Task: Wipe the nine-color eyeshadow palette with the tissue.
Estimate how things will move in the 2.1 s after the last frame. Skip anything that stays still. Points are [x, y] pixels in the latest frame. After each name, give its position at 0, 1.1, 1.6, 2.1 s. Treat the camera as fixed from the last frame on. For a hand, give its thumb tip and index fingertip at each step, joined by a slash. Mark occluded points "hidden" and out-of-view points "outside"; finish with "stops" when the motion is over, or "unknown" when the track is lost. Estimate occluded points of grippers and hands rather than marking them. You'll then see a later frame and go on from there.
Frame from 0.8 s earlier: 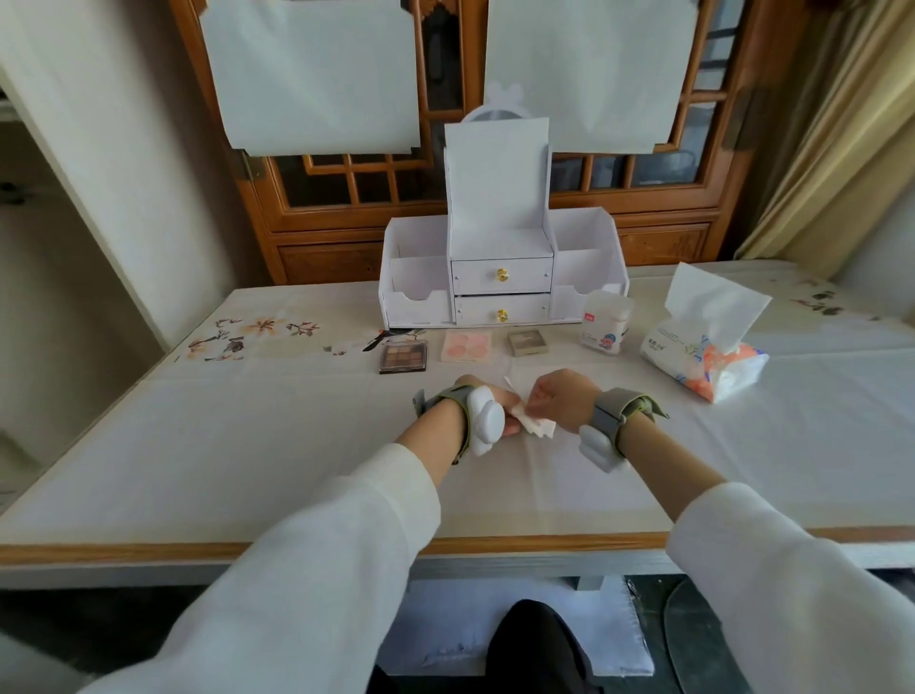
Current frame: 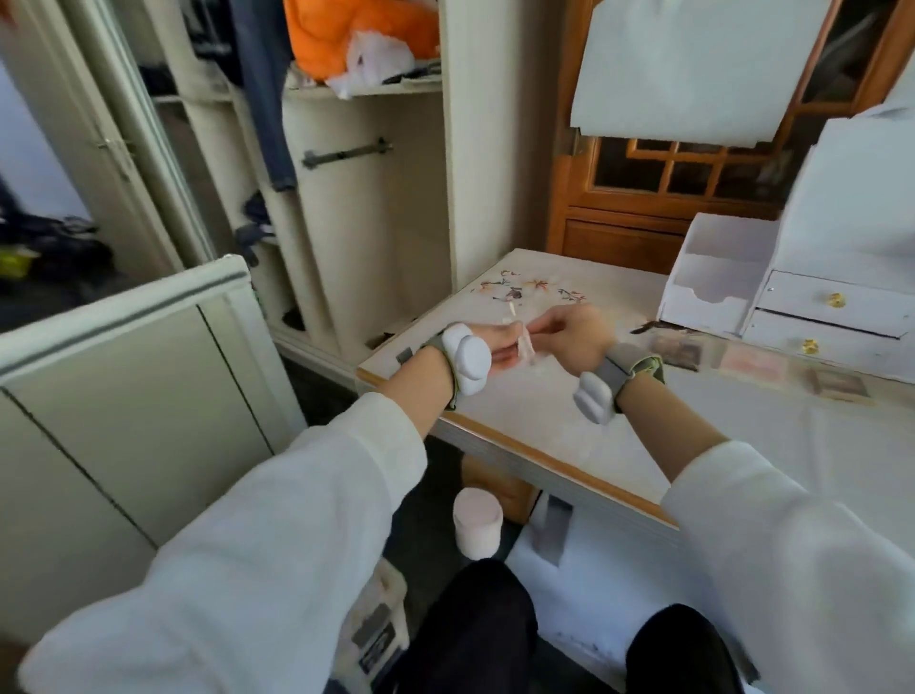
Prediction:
crumpled white tissue with cotton swab: [525, 342] [335, 448] [334, 535] hidden
left hand: [516, 334]/[521, 338] [320, 439]/[329, 451] [324, 523]/[328, 537] [309, 573]/[307, 591]
right hand: [518, 338]/[522, 335] [354, 451]/[347, 451] [366, 514]/[361, 523] [373, 538]/[370, 547]

